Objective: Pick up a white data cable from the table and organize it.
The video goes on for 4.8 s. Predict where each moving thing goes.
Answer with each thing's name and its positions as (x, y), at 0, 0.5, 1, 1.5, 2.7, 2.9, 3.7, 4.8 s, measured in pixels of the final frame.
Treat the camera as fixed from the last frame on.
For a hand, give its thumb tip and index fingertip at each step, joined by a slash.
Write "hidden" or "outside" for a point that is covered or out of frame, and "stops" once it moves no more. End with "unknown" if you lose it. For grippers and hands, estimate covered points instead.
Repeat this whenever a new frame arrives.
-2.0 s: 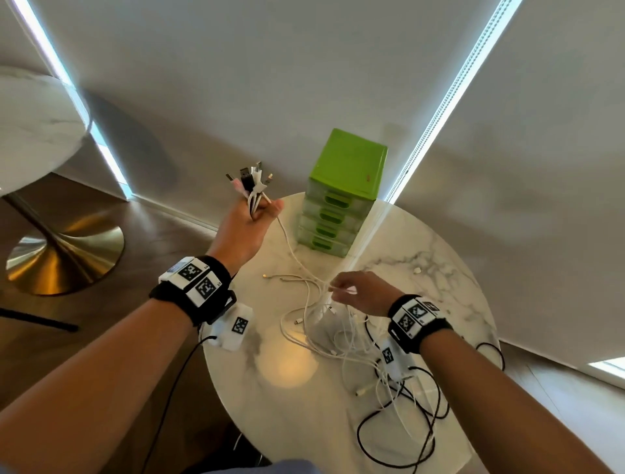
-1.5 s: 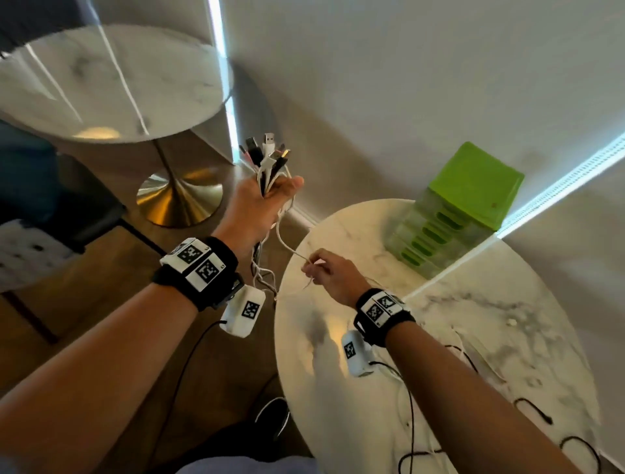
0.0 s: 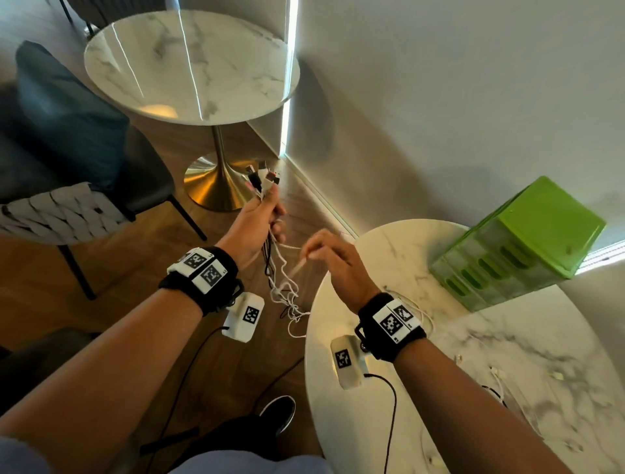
bundle of black and white cables: (266, 210) (305, 231) (340, 271) (393, 317) (503, 318) (499, 316) (509, 318) (502, 306)
white data cable: hidden hidden hidden hidden (501, 384) (521, 403) (486, 382) (472, 363)
left hand: (274, 183)/(283, 209) (322, 223)/(328, 237) (319, 294)/(312, 294) (359, 344)/(355, 316) (515, 323)/(509, 335) (504, 322)/(504, 338) (522, 323)/(509, 342) (517, 308)/(506, 334)
right hand: (311, 250)/(300, 256) (292, 251)/(286, 235) (347, 268)/(349, 282) (407, 299)/(421, 300) (531, 410)/(530, 408) (556, 399)/(552, 397) (512, 357)/(502, 362) (509, 338)/(487, 338)

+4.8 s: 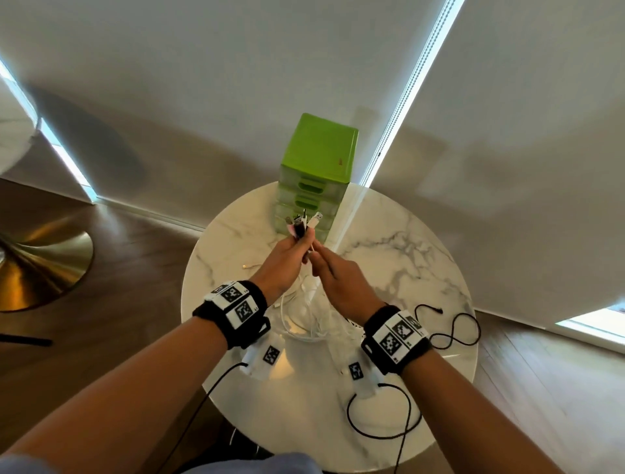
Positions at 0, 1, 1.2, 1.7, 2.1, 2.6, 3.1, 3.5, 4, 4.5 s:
bundle of black and white cables: (302, 233) (307, 237) (303, 233) (255, 209) (219, 220) (21, 274) (0, 311) outside (49, 288) (125, 263)
white data cable: (308, 288) (317, 293) (314, 290) (295, 281) (251, 266) (131, 280) (83, 326) (111, 324) hidden hidden
left hand: (311, 228)/(316, 251) (316, 233)/(320, 257) (313, 230)/(315, 248) (274, 210)/(266, 224) (244, 219)/(239, 231) (20, 236)/(44, 257) (17, 285)/(36, 309) outside (40, 262)/(80, 267) (115, 288)/(108, 284)
right hand: (314, 254)/(307, 263) (326, 248)/(326, 260) (315, 263)/(317, 272) (338, 291)/(345, 286) (235, 258)/(235, 252) (165, 288)/(156, 291) (55, 300)/(41, 268) (122, 344)/(139, 331) (63, 303)/(46, 284) (118, 271)/(98, 292)

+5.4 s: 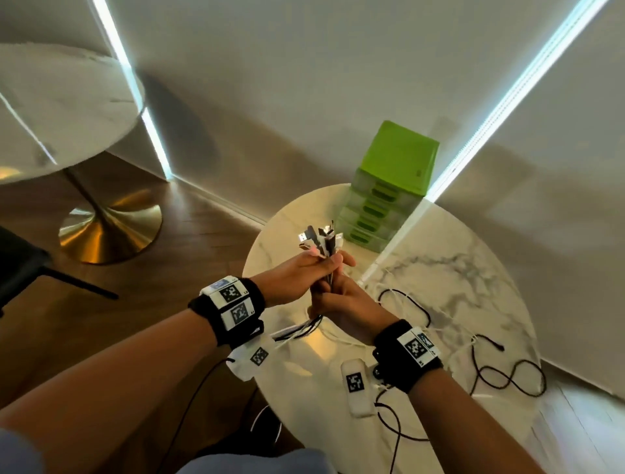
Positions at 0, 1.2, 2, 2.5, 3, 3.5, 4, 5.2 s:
bundle of black and white cables: (325, 264) (356, 258) (370, 264) (365, 266) (371, 250) (357, 231) (326, 194) (314, 181)
white data cable: hidden (364, 314) (392, 299) (431, 306) (389, 294) (372, 289) (383, 278) (379, 273)
left hand: (338, 255)/(353, 266) (366, 257)/(359, 270) (392, 274)/(373, 278) (386, 283)/(366, 286) (393, 251)/(384, 269) (369, 228)/(367, 255) (335, 153)/(335, 179) (328, 159)/(328, 179)
right hand: (315, 306)/(329, 297) (377, 315)/(375, 315) (405, 295)/(397, 289) (440, 285)/(436, 282) (392, 268)/(386, 254) (368, 291)/(374, 301) (396, 313)/(395, 334) (400, 310)/(401, 332)

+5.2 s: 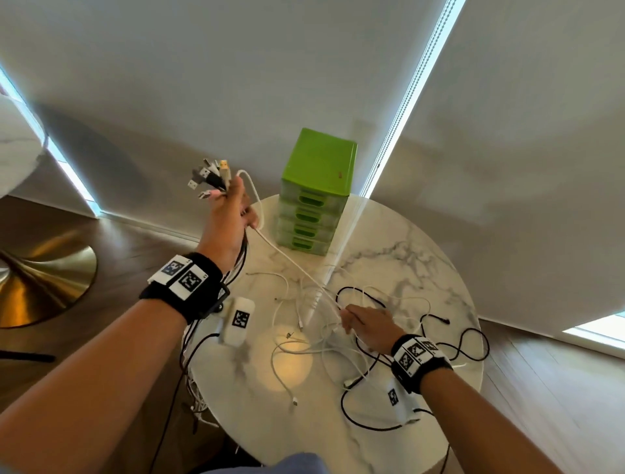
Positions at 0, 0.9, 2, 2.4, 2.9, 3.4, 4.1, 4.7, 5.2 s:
bundle of black and white cables: (227, 200) (275, 217) (185, 222) (62, 286) outside outside (27, 316) (116, 328) (155, 304)
white data cable: (312, 279) (311, 294) (213, 277) (138, 244) (71, 380) (67, 338) (106, 398) hidden hidden
left hand: (237, 177)/(239, 196) (291, 218)/(291, 224) (211, 214)/(212, 227) (76, 251)/(96, 285) outside/(17, 331) outside (54, 298)/(60, 296) (162, 365)/(156, 370) (162, 348)/(163, 357)
right hand: (342, 309)/(347, 330) (318, 311)/(320, 317) (217, 280)/(211, 279) (163, 253)/(162, 259) (159, 340)/(160, 312) (54, 304)/(81, 332) (21, 342)/(5, 350) (78, 328)/(78, 332) (128, 272)/(142, 277)

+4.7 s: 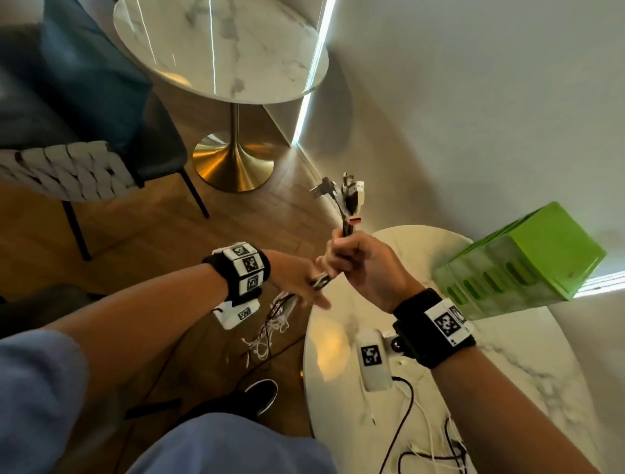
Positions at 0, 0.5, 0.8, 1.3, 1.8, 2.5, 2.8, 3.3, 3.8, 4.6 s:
bundle of black and white cables: (337, 259) (361, 261) (383, 291) (439, 319) (433, 332) (452, 316) (439, 303) (478, 309) (452, 299) (453, 281)
white data cable: (476, 378) (476, 378) (476, 378) (476, 378) (476, 378) (476, 378) (461, 375) (595, 396) (576, 404) (538, 404)
left hand: (330, 305)/(316, 302) (325, 289)/(320, 295) (351, 312)/(354, 289) (465, 317)/(479, 345) (474, 322)/(457, 331) (467, 314)/(456, 325) (449, 303)/(440, 316) (497, 320)/(479, 333) (473, 300)/(468, 311) (470, 277)/(462, 309)
right hand: (336, 245)/(345, 252) (383, 232)/(392, 243) (395, 264)/(412, 266) (400, 341)/(416, 347) (383, 340)/(390, 351) (434, 351)/(423, 341) (415, 352)/(410, 356) (493, 333)/(503, 333) (461, 365)/(447, 367) (446, 369)/(434, 391)

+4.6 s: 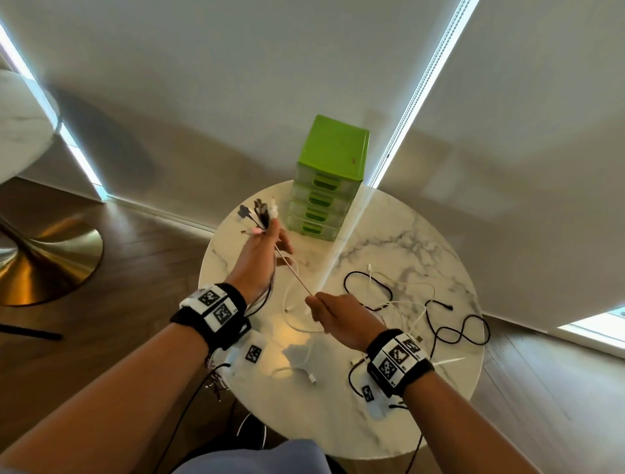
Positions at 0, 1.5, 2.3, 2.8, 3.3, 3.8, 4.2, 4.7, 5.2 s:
bundle of black and white cables: (265, 230) (222, 190) (268, 201) (272, 209) (140, 223) (26, 275) (48, 275) (23, 290) (75, 272)
white data cable: (305, 288) (296, 285) (332, 265) (312, 258) (213, 186) (97, 280) (31, 282) (61, 315) (67, 350)
left hand: (273, 218)/(287, 245) (233, 172)/(242, 189) (286, 201)/(278, 222) (294, 212)/(282, 234) (148, 195)/(164, 215) (29, 237)/(56, 250) (62, 258)/(84, 272) (11, 249)/(41, 260) (83, 246)/(107, 236)
right hand: (309, 297)/(317, 319) (354, 294)/(361, 313) (325, 283)/(331, 298) (302, 273)/(303, 244) (249, 219)/(244, 219) (158, 317)/(164, 310) (137, 270)/(127, 232) (155, 331)/(161, 318) (72, 298)/(51, 272)

